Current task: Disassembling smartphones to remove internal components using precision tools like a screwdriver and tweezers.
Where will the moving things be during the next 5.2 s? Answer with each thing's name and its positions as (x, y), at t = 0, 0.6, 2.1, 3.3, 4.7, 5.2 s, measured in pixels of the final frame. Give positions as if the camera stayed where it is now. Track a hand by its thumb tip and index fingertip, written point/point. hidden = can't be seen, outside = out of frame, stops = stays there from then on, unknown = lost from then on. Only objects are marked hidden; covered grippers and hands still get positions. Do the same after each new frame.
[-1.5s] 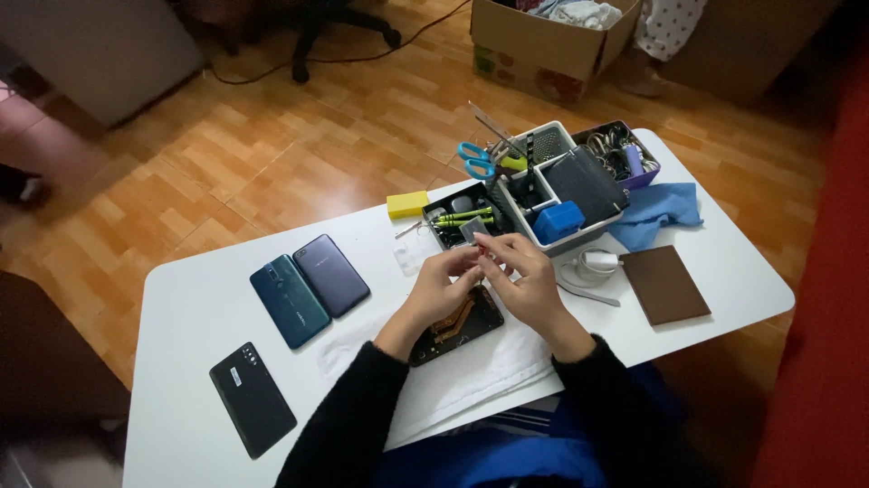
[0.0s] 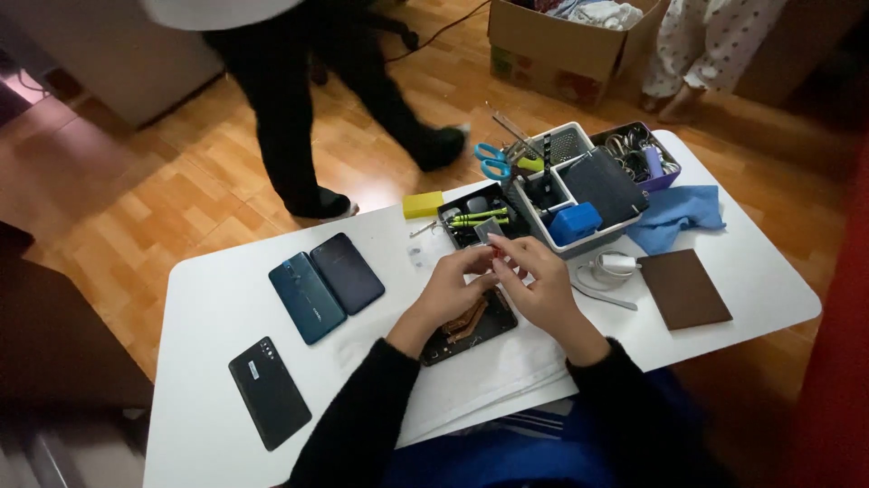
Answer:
left hand: (505, 275)/(506, 252) (499, 276)/(498, 263) (497, 265)/(495, 250) (444, 259)/(452, 245) (450, 266)/(450, 262) (454, 281)/(451, 273)
right hand: (498, 262)/(491, 234) (498, 261)/(489, 234) (504, 257)/(506, 233) (509, 254)/(516, 230) (490, 263)/(501, 247) (496, 258)/(506, 243)

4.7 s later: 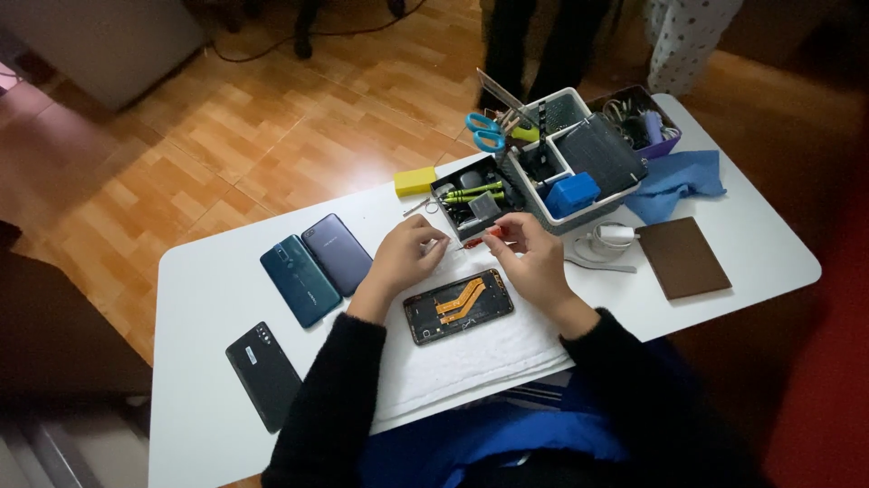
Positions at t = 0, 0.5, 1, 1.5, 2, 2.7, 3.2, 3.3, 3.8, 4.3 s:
red precision screwdriver: (482, 237) (487, 237) (492, 233) (498, 230) (507, 242) (548, 259) (541, 281) (544, 275) (547, 272) (531, 271)
left hand: (446, 242)/(446, 239) (451, 258)/(447, 249) (450, 259)/(446, 251) (447, 243)/(446, 242) (456, 258)/(452, 242) (495, 335)/(491, 295) (496, 328)/(485, 284) (495, 325)/(485, 281) stops
right hand: (487, 238)/(497, 221) (492, 233)/(502, 216) (498, 228)/(508, 214) (503, 225)/(515, 212) (509, 223)/(515, 206) (542, 242)/(534, 264) (557, 252)/(534, 277) (563, 249)/(536, 273) (561, 251)/(547, 271) (536, 259)/(531, 266)

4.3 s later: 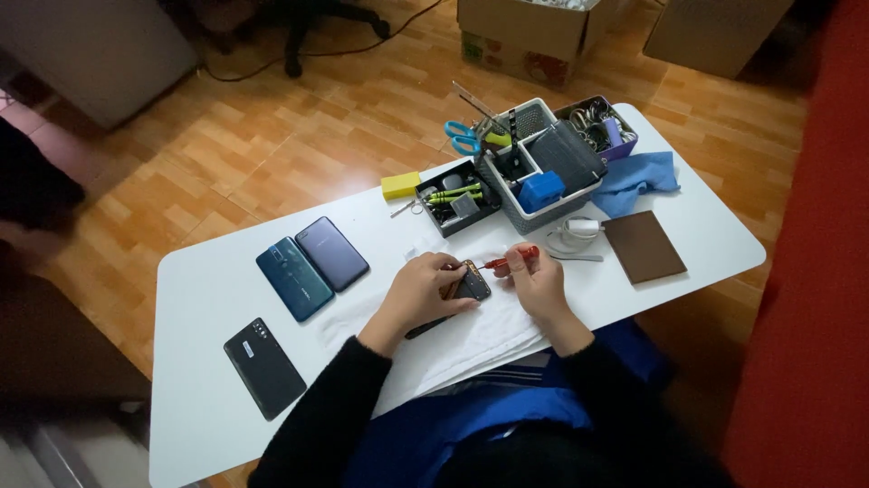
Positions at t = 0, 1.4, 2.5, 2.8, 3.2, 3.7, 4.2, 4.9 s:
red precision screwdriver: (506, 260) (470, 255) (471, 259) (471, 260) (469, 262) (472, 260) (469, 261) (501, 266)
left hand: (474, 304)/(466, 270) (487, 266)/(485, 243) (485, 275)/(485, 268) (481, 279)/(483, 269) (491, 282)/(477, 256) (483, 277)/(483, 266) (484, 281)/(479, 254) (464, 261)/(464, 256)
right hand: (511, 248)/(507, 256) (473, 242)/(458, 230) (474, 254)/(459, 235) (473, 257)/(459, 235) (471, 257)/(457, 233) (474, 255)/(459, 231) (470, 256)/(457, 234) (502, 247)/(501, 253)

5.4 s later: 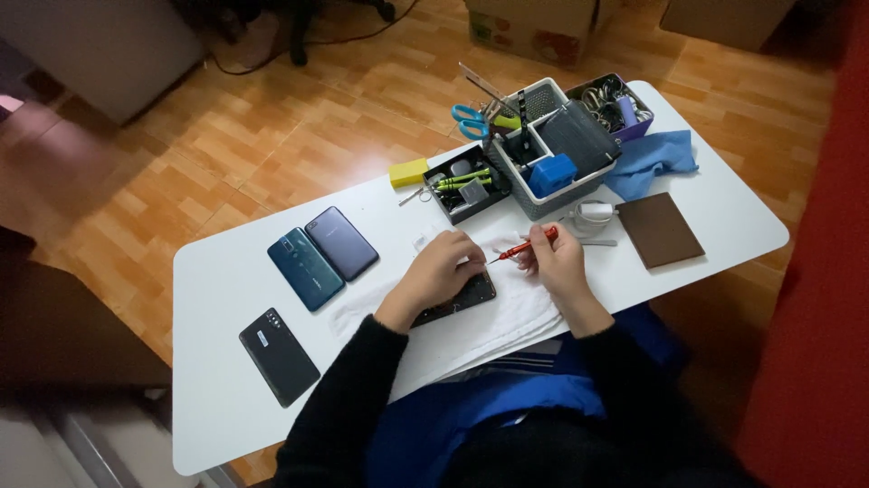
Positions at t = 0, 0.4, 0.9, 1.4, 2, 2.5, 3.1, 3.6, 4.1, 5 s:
red precision screwdriver: (521, 247) (521, 246) (521, 245) (521, 244) (522, 246) (520, 247) (519, 247) (521, 249) (521, 255) (480, 256)
left hand: (483, 265)/(483, 260) (475, 268)/(476, 264) (479, 256)/(476, 259) (482, 263)/(481, 265) (446, 226)/(446, 226) (464, 244)/(471, 240) (450, 233)/(454, 222) (457, 237)/(461, 234) (494, 299)/(483, 256) (491, 265)/(487, 269)
right hand: (537, 223)/(530, 238) (531, 224)/(526, 238) (533, 224)/(526, 237) (531, 224)/(526, 238) (531, 225)/(526, 237) (526, 228)/(523, 241) (526, 228)/(524, 241) (530, 225)/(526, 242) (530, 228)/(525, 247) (471, 238)/(489, 242)

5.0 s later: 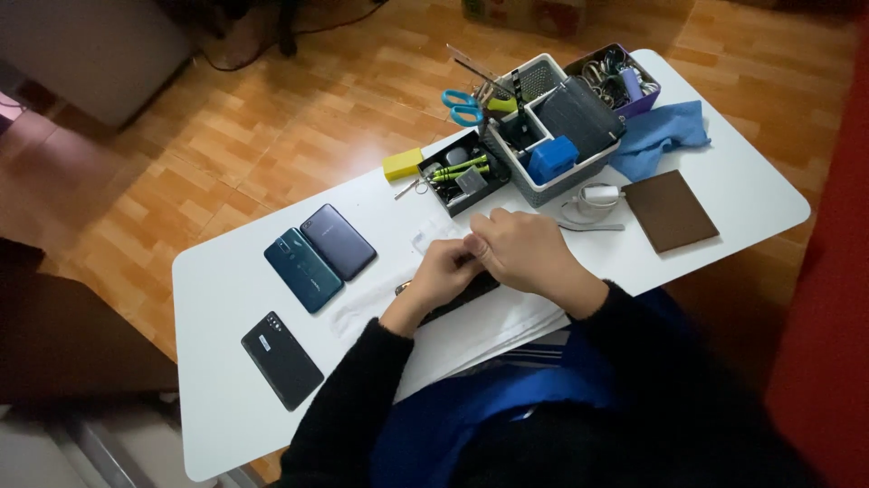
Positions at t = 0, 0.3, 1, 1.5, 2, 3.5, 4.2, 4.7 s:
left hand: (491, 259)/(488, 263) (496, 256)/(487, 257) (489, 260)/(481, 247) (493, 270)/(492, 261) (492, 270)/(480, 254) (498, 270)/(488, 262) (494, 273)/(490, 254) (492, 273)/(486, 265)
right hand: (466, 234)/(486, 236) (465, 238)/(472, 227) (468, 246)/(454, 216) (473, 244)/(452, 213) (474, 253)/(453, 223) (472, 249)/(452, 233) stops

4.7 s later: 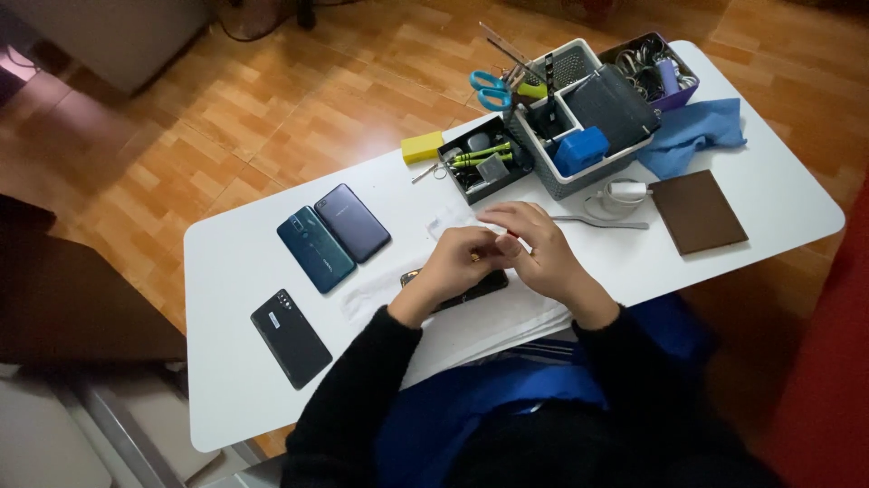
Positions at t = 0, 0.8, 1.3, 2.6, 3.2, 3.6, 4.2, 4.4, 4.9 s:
red precision screwdriver: (502, 241) (540, 234) (539, 232) (541, 229) (536, 230) (529, 244) (523, 249) (512, 253) (504, 256)
left hand: (511, 264)/(505, 256) (501, 265)/(496, 263) (497, 261)/(492, 262) (463, 212)/(471, 204) (465, 216)/(473, 202) (504, 278)/(501, 246) (508, 295)/(503, 254) (509, 293)/(504, 255) (512, 280)/(507, 275)
right hand: (500, 236)/(477, 217) (552, 210)/(533, 231) (551, 209)/(532, 229) (553, 207)/(533, 227) (552, 206)/(532, 228) (528, 223)/(523, 245) (518, 235)/(517, 253) (496, 261)/(507, 260) (504, 266)/(496, 255)

